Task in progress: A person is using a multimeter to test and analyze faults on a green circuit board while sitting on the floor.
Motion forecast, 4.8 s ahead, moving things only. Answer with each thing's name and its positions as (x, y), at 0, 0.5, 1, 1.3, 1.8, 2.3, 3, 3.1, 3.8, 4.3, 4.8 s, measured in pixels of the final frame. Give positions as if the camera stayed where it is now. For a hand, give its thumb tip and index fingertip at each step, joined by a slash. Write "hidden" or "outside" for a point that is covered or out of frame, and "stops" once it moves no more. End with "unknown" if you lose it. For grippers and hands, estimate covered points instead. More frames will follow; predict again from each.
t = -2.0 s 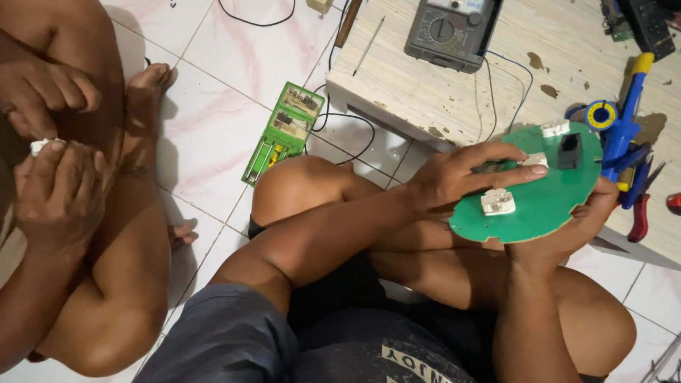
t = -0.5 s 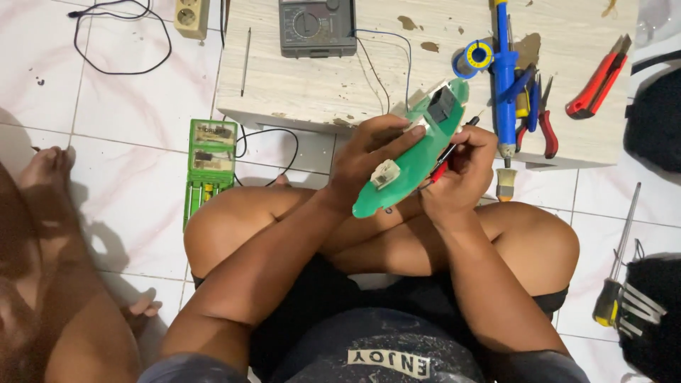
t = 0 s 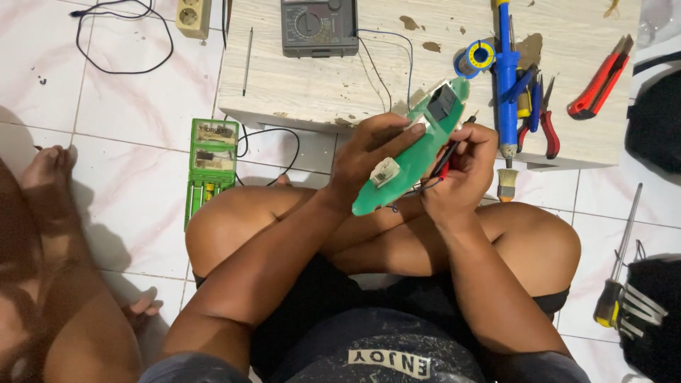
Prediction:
green oval circuit board: (413, 147) (409, 148) (408, 145) (347, 80) (354, 81) (341, 80) (334, 88) (337, 92) (344, 113) (345, 124) (352, 138)
red and black multimeter probes: (445, 160) (441, 160) (443, 158) (471, 136) (482, 127) (466, 138) (431, 152) stops
left hand: (418, 165)/(416, 127) (415, 160)/(416, 129) (412, 152)/(418, 129) (352, 106)/(342, 91) (355, 112)/(351, 89) (389, 140)/(387, 105) (403, 142)/(387, 148) (407, 138)/(386, 157) (419, 143)/(395, 163) (391, 161)/(395, 146) (392, 165)/(412, 133)
right hand: (431, 138)/(454, 136) (418, 138)/(451, 138) (424, 138)/(450, 135) (444, 116)/(478, 114) (454, 111)/(481, 105) (434, 118)/(455, 114) (411, 131)/(428, 131) (411, 133)/(426, 135) (415, 134)/(432, 130) (413, 139)/(430, 131) (406, 141)/(426, 130)

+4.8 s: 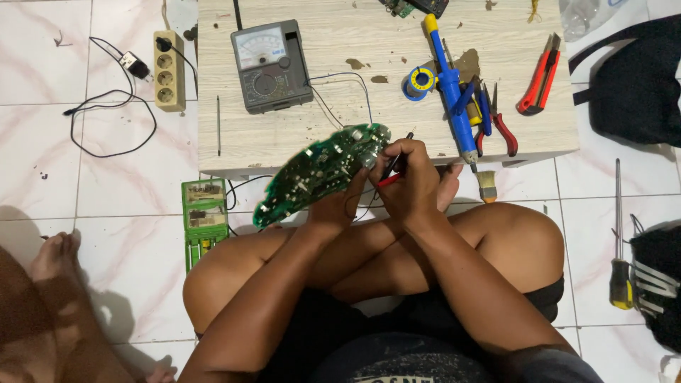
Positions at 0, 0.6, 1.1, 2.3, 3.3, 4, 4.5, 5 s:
green oval circuit board: (321, 172) (312, 182) (298, 170) (314, 222) (318, 217) (319, 217) (309, 211) (290, 184)
red and black multimeter probes: (393, 169) (386, 171) (379, 170) (389, 170) (389, 173) (385, 175) (387, 173) (382, 181)
left hand: (366, 189)/(376, 157) (354, 175)/(356, 163) (348, 168)/(349, 163) (350, 175)/(349, 159) (352, 173)/(346, 147) (353, 168)/(345, 148) (357, 174)/(359, 156) (349, 169)/(350, 173)
right hand: (372, 165)/(386, 152) (369, 162)/(387, 152) (359, 171)/(376, 156) (368, 166)/(379, 154) (367, 163)/(381, 154) (367, 163)/(379, 155) (372, 160)/(387, 154) (367, 166)/(382, 160)

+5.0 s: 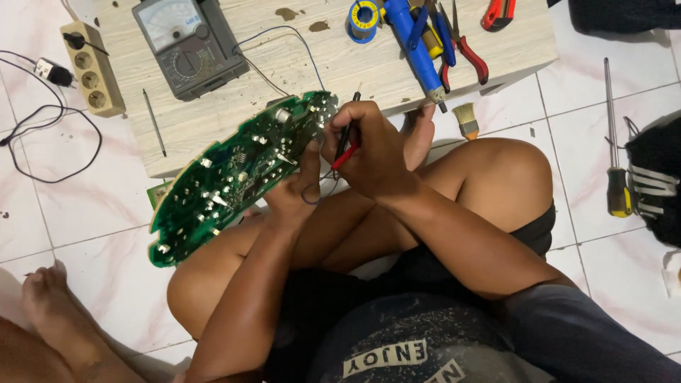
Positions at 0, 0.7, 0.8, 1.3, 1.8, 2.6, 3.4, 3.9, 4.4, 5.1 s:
green oval circuit board: (240, 172) (207, 148) (212, 148) (214, 154) (202, 131) (193, 99) (215, 93) (219, 90) stops
red and black multimeter probes: (345, 146) (351, 134) (353, 133) (351, 133) (353, 134) (359, 123) (357, 125) (351, 125) stops
left hand: (305, 139)/(308, 143) (302, 144)/(286, 131) (301, 144)/(289, 130) (302, 146)/(290, 130) (308, 146)/(293, 129) (298, 148)/(283, 125) (313, 145)/(289, 123) (295, 145)/(282, 131) (295, 146)/(279, 122) (294, 144)/(280, 118)
right hand: (326, 131)/(338, 121) (319, 127)/(341, 110) (319, 128)/(341, 112) (318, 131)/(337, 115) (318, 131)/(338, 115) (326, 139)/(337, 107) (320, 140)/(333, 104) (315, 133)/(335, 102) (311, 135)/(331, 102) (316, 134)/(334, 101)

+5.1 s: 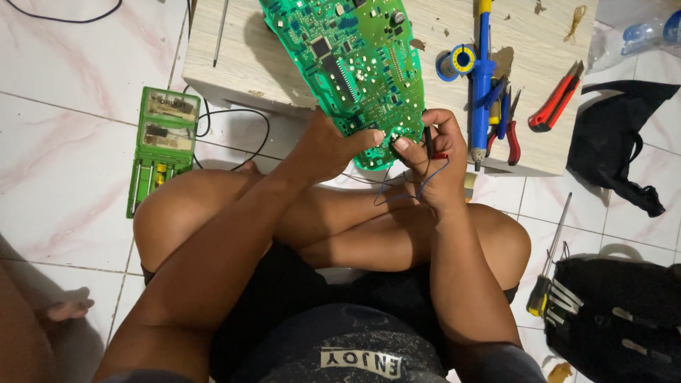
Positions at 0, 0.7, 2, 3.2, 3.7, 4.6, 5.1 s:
green oval circuit board: (344, 49) (345, 53) (315, 44) (392, 227) (388, 233) (390, 204) (383, 173)
red and black multimeter probes: (431, 146) (432, 147) (422, 153) hidden (466, 167) (451, 152) (459, 161)
left hand: (381, 136)/(378, 107) (381, 137)/(379, 111) (378, 121)/(370, 113) (406, 178)/(407, 146) (403, 192)/(413, 154) (394, 169)/(397, 156) (379, 121)/(379, 100)
right hand: (399, 138)/(425, 120) (394, 140)/(423, 119) (394, 131)/(418, 129) (433, 149)/(439, 143) (455, 152)/(446, 131) (460, 153)/(407, 132) (431, 168)/(434, 146)

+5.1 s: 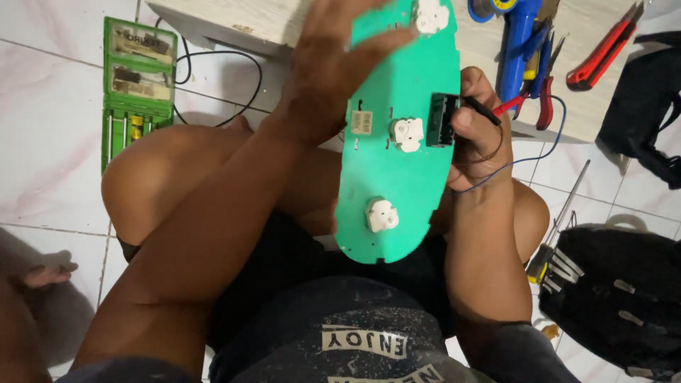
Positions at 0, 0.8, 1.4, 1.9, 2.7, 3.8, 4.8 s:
green oval circuit board: (399, 122) (469, 73) (459, 70) (456, 71) (454, 71) (408, 99) (407, 102)
red and black multimeter probes: (494, 111) (542, 118) (530, 116) (530, 117) (531, 116) (497, 118) (497, 119)
left hand: (401, 52)/(404, 23) (388, 117)/(403, 99) (383, 108)/(398, 95) (383, 105)/(393, 101) (381, 107)/(394, 94) (373, 98)/(397, 89) (373, 100)/(392, 96)
right hand: (459, 118)/(464, 91) (536, 91)/(522, 69) (522, 104)/(514, 88) (526, 91)/(507, 70) (526, 92)/(509, 71) (466, 111)/(475, 68) (466, 113)/(475, 70)

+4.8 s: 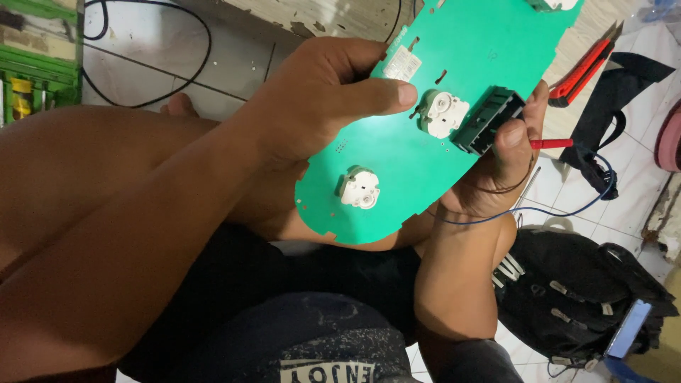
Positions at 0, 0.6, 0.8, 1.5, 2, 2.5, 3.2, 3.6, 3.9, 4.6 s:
green oval circuit board: (436, 106) (435, 108) (433, 106) (436, 103) (477, 90) (483, 80) (485, 78) (486, 79) (486, 80) (500, 63)
red and black multimeter probes: (546, 144) (545, 144) (544, 143) (546, 141) (576, 145) (579, 142) (580, 144) (580, 145) (580, 145) (570, 138)
left hand: (398, 101)/(418, 95) (395, 101)/(414, 98) (394, 103)/(416, 91) (398, 101)/(416, 95) (395, 113)/(403, 117) (395, 112)/(394, 115) (398, 106)/(393, 118) (399, 109)/(395, 120) (397, 109)/(391, 123) (386, 113)/(416, 91)
right hand: (509, 132)/(523, 75) (509, 132)/(514, 84) (506, 130)/(522, 74) (507, 126)/(521, 80) (555, 116)/(556, 57) (561, 113)/(557, 60) (566, 113)/(551, 79) (562, 114)/(550, 84) (566, 114)/(548, 80) (567, 103)/(544, 68)

